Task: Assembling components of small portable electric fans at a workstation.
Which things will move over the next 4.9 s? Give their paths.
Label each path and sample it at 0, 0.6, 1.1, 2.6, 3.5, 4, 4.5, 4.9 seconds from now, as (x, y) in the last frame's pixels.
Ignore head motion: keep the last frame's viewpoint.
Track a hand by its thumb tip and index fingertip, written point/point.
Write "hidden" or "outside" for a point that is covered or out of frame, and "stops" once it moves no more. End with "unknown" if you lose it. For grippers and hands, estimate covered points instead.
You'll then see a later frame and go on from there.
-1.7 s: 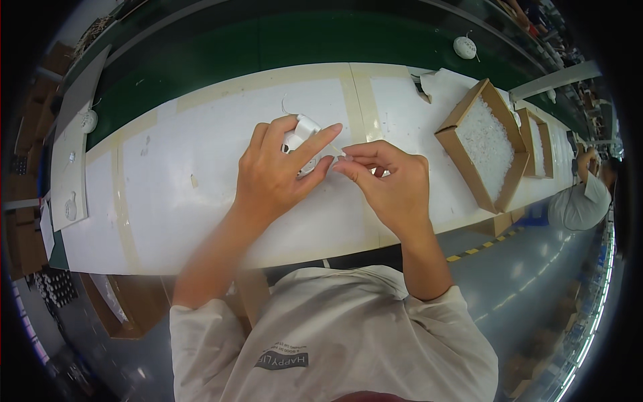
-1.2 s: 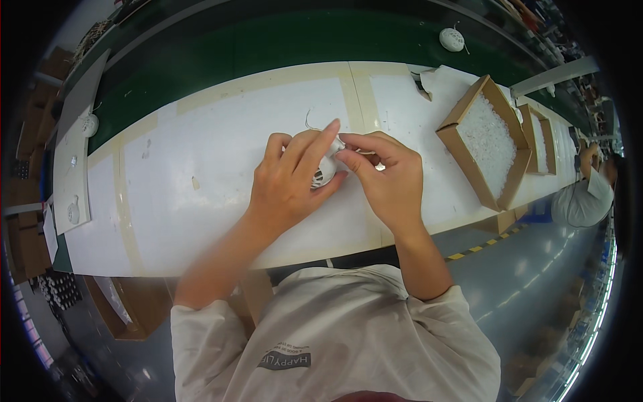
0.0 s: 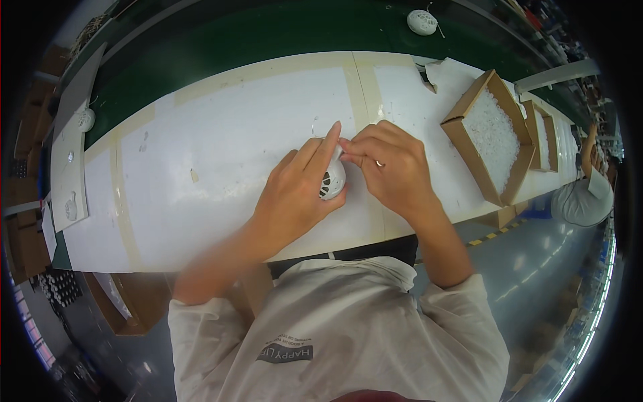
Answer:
white round mini fan head: (331, 177) (134, 297) hidden hidden hidden hidden hidden hidden
white round mini fan head: (85, 120) (85, 120) (85, 120) (281, 135) (284, 150) (292, 156) (284, 173) (294, 177)
left hand: (342, 185)/(341, 125) (132, 293)/(121, 300) (80, 176)/(71, 166) (299, 156)/(285, 97) (303, 170)/(276, 96) (307, 176)/(288, 103) (299, 188)/(293, 115) (312, 189)/(299, 115)
right hand: (352, 157)/(351, 145) (469, 137)/(466, 127) (482, 133)/(481, 131) (335, 109)/(330, 97) (310, 125)/(305, 111) (310, 128)/(302, 118) (320, 144)/(309, 135) (323, 142)/(312, 141)

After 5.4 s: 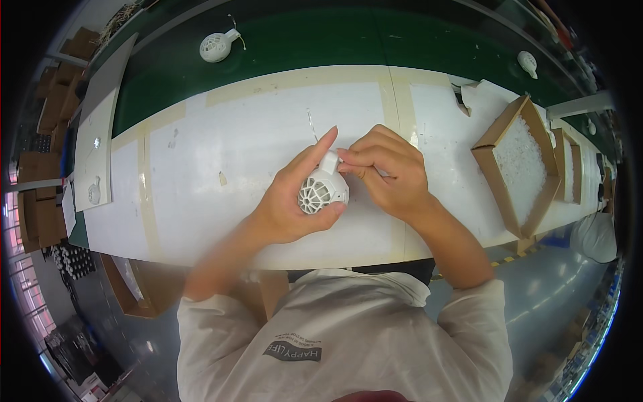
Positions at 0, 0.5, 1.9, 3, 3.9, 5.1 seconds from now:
white round mini fan head: (323, 191) (290, 149) (308, 155) (309, 152) (329, 188) hidden
left hand: (338, 210)/(331, 131) (268, 142)/(272, 103) (331, 170)/(324, 124) (330, 169)/(346, 140) (340, 192)/(349, 145) (102, 148)/(94, 135)
right hand: (346, 168)/(344, 158) (476, 109)/(480, 86) (507, 168)/(509, 167) (357, 172)/(363, 156) (363, 165)/(361, 157) (507, 159)/(508, 154)

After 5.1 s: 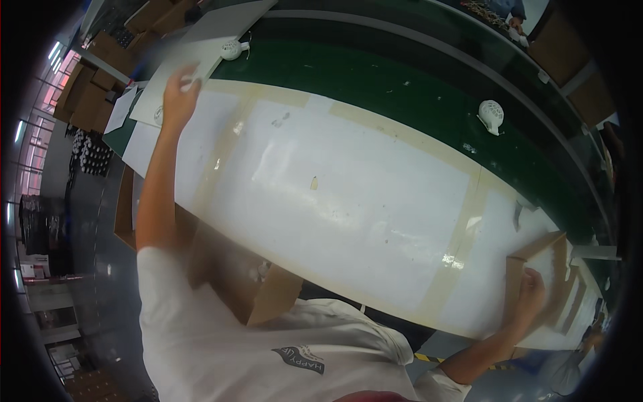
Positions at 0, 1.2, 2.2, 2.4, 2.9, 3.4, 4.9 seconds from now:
white round mini fan head: (231, 49) (407, 234) (383, 284) (381, 284) (385, 277) (410, 260) (407, 281)
left hand: (196, 81)/(195, 64) (433, 215)/(435, 206) (417, 277)/(391, 288) (412, 279)/(399, 290) (416, 281)/(403, 283) (423, 284)/(450, 241) (422, 297)/(443, 265)
right hand: (526, 275)/(528, 271) (546, 279)/(550, 276) (442, 271)/(441, 259) (444, 291)/(446, 275) (437, 288)/(444, 277) (434, 266)/(441, 260) (426, 283)/(431, 281)

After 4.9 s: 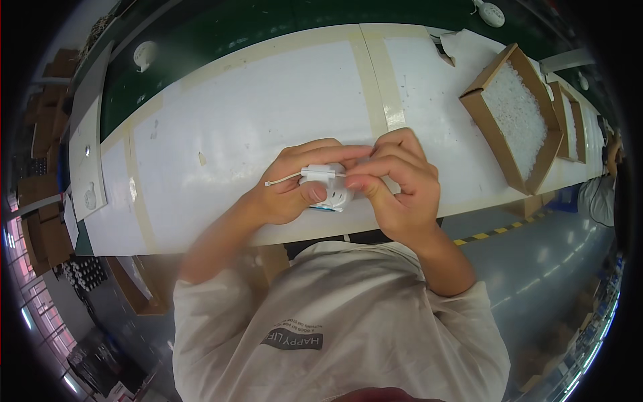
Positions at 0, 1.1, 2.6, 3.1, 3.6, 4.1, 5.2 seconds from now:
white round mini fan head: (328, 191) (324, 212) (328, 213) (327, 196) (340, 194) (316, 155) (316, 142)
left hand: (328, 204)/(361, 149) (326, 200)/(369, 149) (335, 266)/(353, 124) (357, 244)/(366, 128) (356, 245)/(378, 156) (303, 156)/(334, 115) (302, 143)/(314, 117)
right hand: (348, 181)/(353, 175) (350, 187)/(343, 177) (346, 218)/(341, 189) (332, 196)/(323, 176) (340, 192)/(335, 179) (517, 94)/(515, 91) (368, 145)/(365, 129)

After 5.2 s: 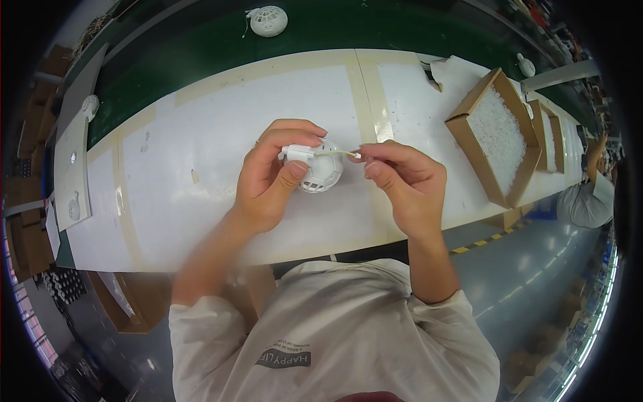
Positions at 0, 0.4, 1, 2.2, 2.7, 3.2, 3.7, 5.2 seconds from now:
white round mini fan head: (318, 166) (318, 170) (320, 176) (326, 194) (329, 221) (341, 233) hidden hidden
white round mini fan head: (89, 107) (89, 107) (89, 107) (89, 107) (89, 107) (89, 107) (89, 107) (100, 117)
left hand: (305, 166)/(316, 141) (311, 172)/(321, 148) (304, 163)/(320, 141) (335, 187)/(340, 169) (332, 180)/(347, 189) (349, 202)/(359, 200) (188, 305)/(186, 295) (85, 129)/(103, 105)
right hand: (365, 169)/(362, 154) (368, 172)/(361, 148) (364, 169)/(362, 147) (344, 188)/(345, 176) (359, 190)/(352, 186) (372, 207)/(363, 199) (487, 143)/(488, 129) (368, 142)/(360, 133)

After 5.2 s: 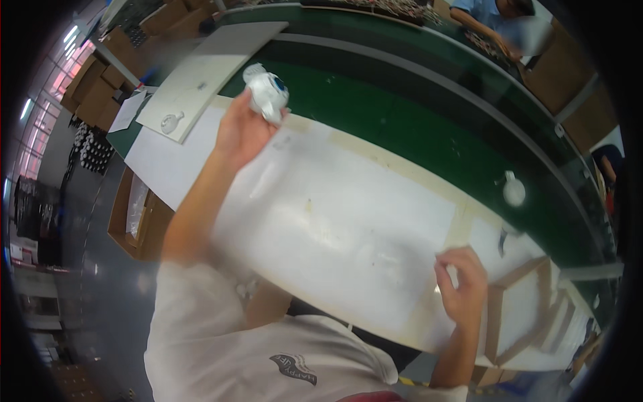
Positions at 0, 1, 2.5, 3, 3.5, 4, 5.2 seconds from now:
white round mini fan head: (268, 94) (389, 279) (398, 264) (396, 278) (403, 243) (396, 251) (394, 267)
left hand: (245, 88)/(266, 82) (414, 262)/(424, 247) (414, 262)/(424, 247) (417, 258)/(426, 254) (417, 234)/(418, 205) (411, 249)/(424, 219) (400, 281)/(430, 212)
right hand: (440, 269)/(441, 262) (435, 282)/(438, 247) (423, 268)/(440, 249) (428, 265)/(433, 254) (529, 285)/(547, 273) (513, 306)/(515, 304) (506, 299)/(509, 297)

